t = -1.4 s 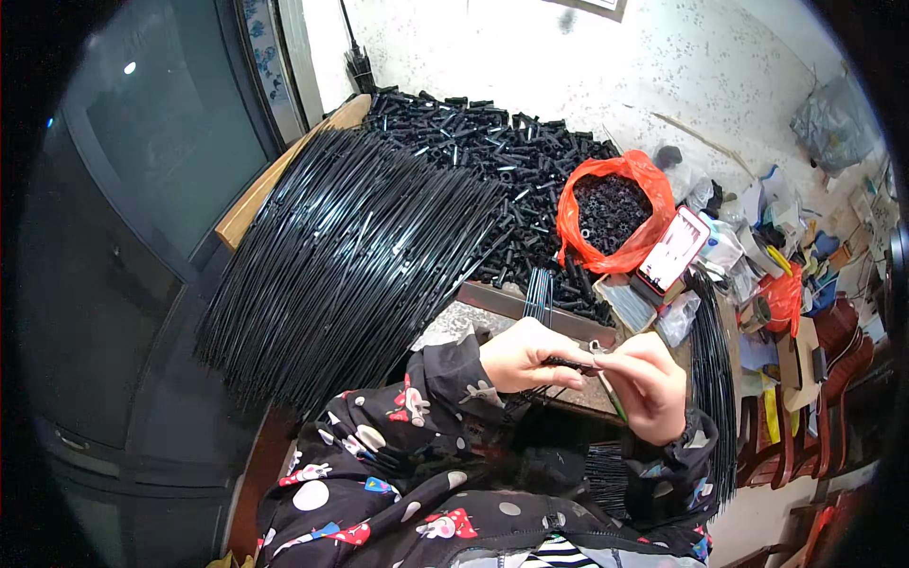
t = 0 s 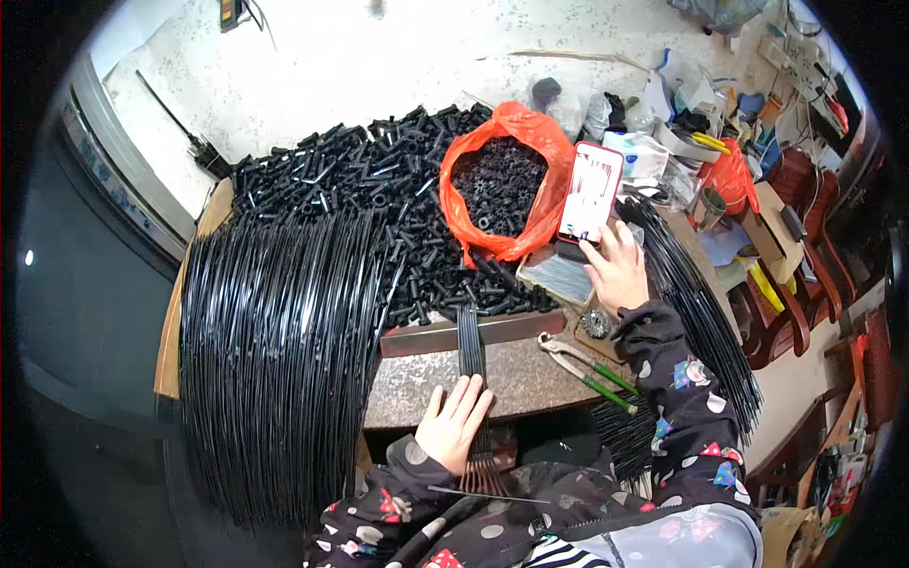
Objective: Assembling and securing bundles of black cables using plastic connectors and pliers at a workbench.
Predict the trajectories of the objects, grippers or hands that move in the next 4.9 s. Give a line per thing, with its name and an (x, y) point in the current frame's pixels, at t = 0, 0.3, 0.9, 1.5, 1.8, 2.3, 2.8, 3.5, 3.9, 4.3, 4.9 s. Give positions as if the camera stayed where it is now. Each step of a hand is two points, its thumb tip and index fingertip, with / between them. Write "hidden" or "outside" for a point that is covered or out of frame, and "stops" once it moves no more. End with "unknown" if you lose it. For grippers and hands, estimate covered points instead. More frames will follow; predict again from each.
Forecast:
bundle of thin black rods: (474, 405) (475, 411) (472, 416) (471, 419) (480, 417) stops
left hand: (477, 429)/(489, 394) (483, 434)/(491, 395) (473, 434)/(487, 400) (480, 443)/(485, 401) (479, 436)/(490, 396) (490, 461)/(489, 402) stops
right hand: (590, 270)/(586, 245) (586, 269)/(582, 243) (603, 245)/(605, 224) (599, 235)/(599, 208) (577, 256)/(579, 249) (542, 288)/(539, 281) (512, 323)/(502, 318) (511, 321)/(499, 316) (508, 322)/(498, 318) (501, 319)/(492, 313) (507, 322)/(498, 317)

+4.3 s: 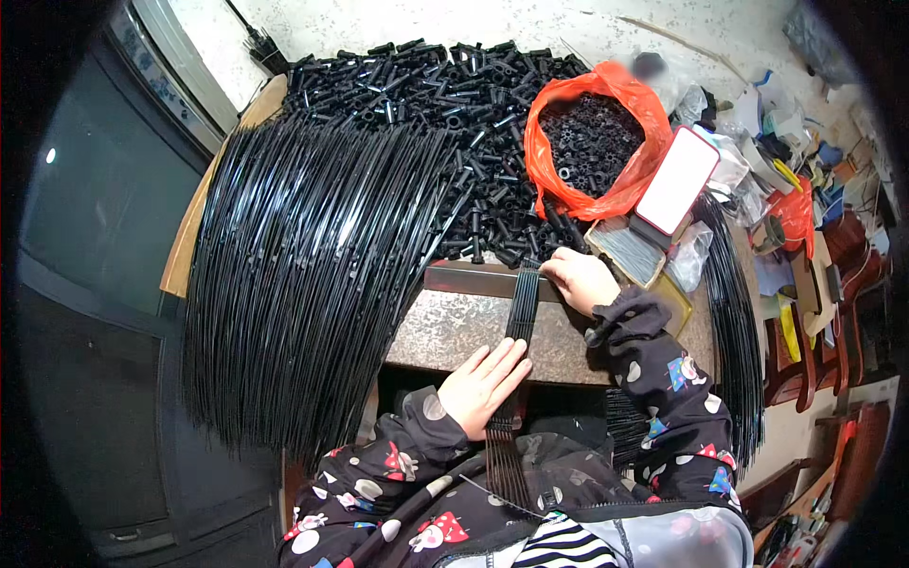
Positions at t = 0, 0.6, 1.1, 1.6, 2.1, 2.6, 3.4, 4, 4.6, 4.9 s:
bundle of thin black rods: (511, 381) (509, 382) (509, 379) (508, 377) (510, 383) (511, 388) (512, 388) (512, 387) (507, 381) (514, 359)
right hand: (554, 278)/(547, 269) (560, 283)/(553, 275) (684, 221)/(697, 197) (631, 250)/(635, 240) (595, 264)/(586, 254) (571, 285)/(560, 271) (572, 287)/(560, 277) (565, 285)/(552, 274) (552, 282)/(547, 274) (641, 216)/(652, 197)

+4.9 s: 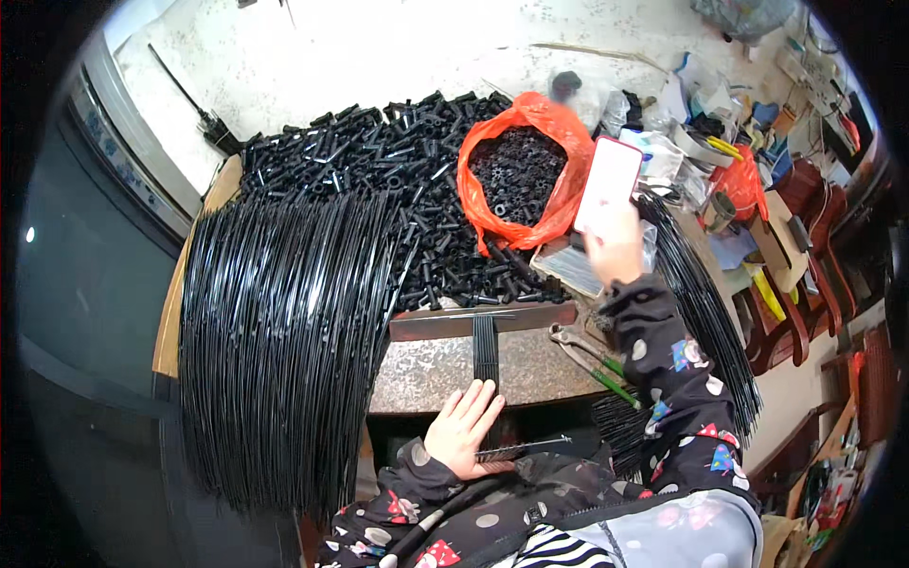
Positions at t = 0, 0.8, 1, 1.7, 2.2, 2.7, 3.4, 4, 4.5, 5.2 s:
bundle of thin black rods: (486, 390) (486, 395) (497, 438) (429, 402) (527, 427) (517, 459) (542, 382) (516, 473) (507, 495) (507, 483)
thin metal wire: (480, 314) hidden hidden hidden hidden hidden (541, 361) (521, 388) (511, 384) (514, 380)
long black plastic connector: hidden hidden hidden hidden hidden hidden hidden (376, 134) (408, 337) (430, 301)
left hand: (510, 465)/(500, 399) (497, 449)/(500, 398) (502, 456)/(507, 402) (400, 392)/(437, 387) (537, 434)/(522, 372) (485, 363)/(541, 336) (445, 141)/(433, 131) (413, 143)/(391, 135) (429, 328)/(427, 322) (444, 230)/(431, 223)
right hand: (579, 232)/(586, 212) (495, 500)/(458, 476) (579, 530)/(549, 533) (591, 326)/(550, 337) (525, 390)/(505, 391) (515, 385)/(502, 388) (544, 360)/(531, 366) (527, 393)/(514, 392) (516, 391)/(505, 389) (521, 385)/(513, 381)

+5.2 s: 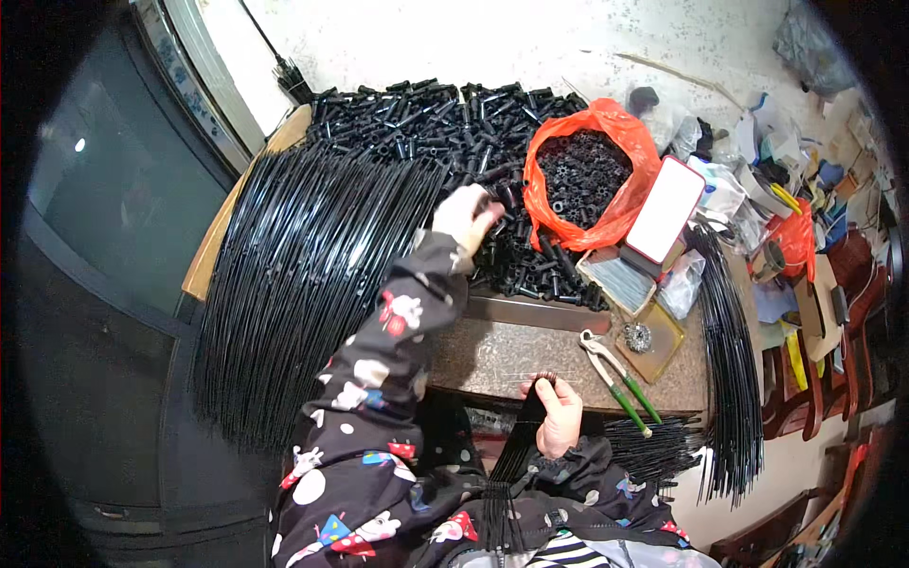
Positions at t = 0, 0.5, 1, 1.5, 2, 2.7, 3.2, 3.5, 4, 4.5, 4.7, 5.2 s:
bundle of thin black rods: (503, 476) (504, 490) (493, 501) stops
thin metal wire: (537, 376) (546, 387) (535, 397) (522, 399) (513, 406) (515, 406) (514, 404) (514, 404) (500, 410) stops
long black plastic connector: (475, 279) (495, 259) (489, 368) (453, 395) (450, 393) (450, 395) (449, 394) (450, 416) (456, 401) (452, 408) (449, 403) (447, 398)
short black plastic connector: (483, 206) (506, 254) (499, 363) (494, 396) (496, 397) (498, 398) (497, 396) (497, 401) (487, 403) (485, 407) stops
left hand: (502, 215)/(491, 205) (514, 272)/(502, 263) (513, 367)/(513, 368) (484, 412)/(497, 394) (484, 413)/(493, 397) (486, 412)/(495, 393) (486, 410)/(494, 391) (493, 424)/(496, 396) (485, 424)/(489, 404) (479, 426)/(482, 412) (473, 426)/(473, 415) (469, 428)/(471, 416)
right hand: (542, 382)/(536, 377) (540, 395)/(535, 390) (518, 407)/(514, 398) (523, 405)/(523, 400) (508, 417)/(517, 405) (505, 418)/(512, 408) (505, 415)/(512, 405) (506, 415)/(513, 405) (498, 414)/(496, 413) (493, 425)/(475, 421) (492, 426)/(473, 423) (488, 430)/(476, 429)

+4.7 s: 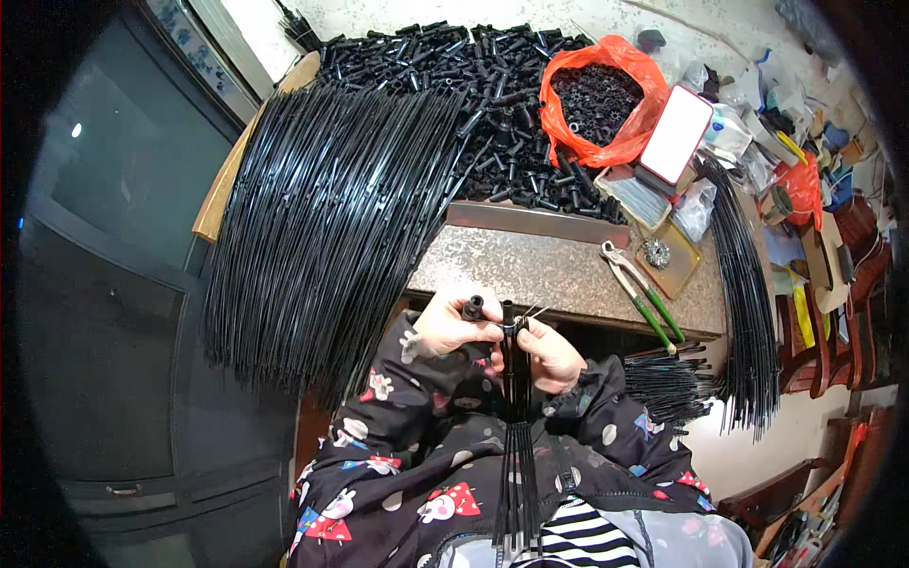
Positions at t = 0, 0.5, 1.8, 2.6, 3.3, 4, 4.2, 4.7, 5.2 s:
thin metal wire: (527, 318) (523, 317) (531, 318) (523, 322) (532, 318) (537, 323) (544, 323) stops
long black plastic connector: (473, 308) (471, 303) (512, 278) (496, 298) (512, 293) (519, 304) (541, 296) stops
short black plastic connector: (508, 314) (507, 314) (515, 314) (505, 327) (515, 328) (522, 334) (536, 327) stops
left hand: (498, 333)/(498, 320) (494, 335)/(496, 322) (519, 296)/(531, 273) (499, 312)/(503, 294) (515, 314)/(503, 297) (505, 342)/(514, 307) (518, 343)/(520, 308) (516, 339)/(507, 328) (525, 344)/(514, 330)
right hand: (519, 331)/(498, 330) (515, 336)/(501, 337) (524, 331)/(521, 334) (515, 339)/(511, 339) (521, 338)/(505, 333) (528, 343)/(515, 334) (541, 338)/(528, 324) stops

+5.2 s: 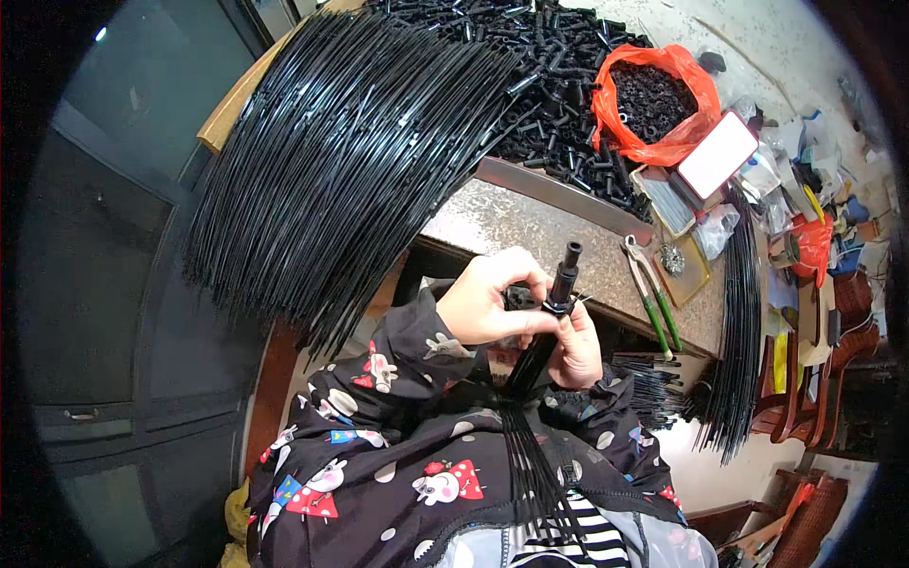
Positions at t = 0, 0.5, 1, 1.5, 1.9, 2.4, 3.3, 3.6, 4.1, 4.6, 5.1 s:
bundle of thin black rods: (514, 400) (513, 404) (512, 402) (514, 404) (526, 398) (524, 330) (542, 307) (531, 313) (498, 336) (521, 298) (513, 301)
thin metal wire: (571, 302) (571, 307) (571, 303) (569, 317) (566, 321) (568, 326) hidden hidden hidden (551, 298) hidden
long black plastic connector: (565, 273) (568, 286) (568, 278) (564, 298) (548, 329) (559, 282) (563, 257) (557, 273) (519, 326) (531, 256) (512, 279)
short black plastic connector: (557, 307) (555, 311) (557, 306) (548, 328) hidden hidden hidden hidden hidden hidden hidden
left hand: (543, 318)/(535, 302) (536, 324)/(540, 297) (537, 316)/(537, 299) (529, 325)/(525, 314) (527, 337)/(534, 304) (550, 315)/(553, 289) (549, 313)/(546, 266) (552, 313)/(552, 285) (520, 356)/(530, 328) (534, 312)/(535, 293) (554, 310)/(554, 303)
right hand: (561, 320)/(548, 305) (560, 321)/(540, 306) (560, 320)/(545, 298) (553, 332)/(536, 327) (538, 351)/(525, 343) (540, 321)/(543, 310) (550, 306)/(551, 298) (544, 320)/(547, 307) (522, 356)/(536, 335) (538, 305)/(554, 294) (530, 312)/(556, 270)

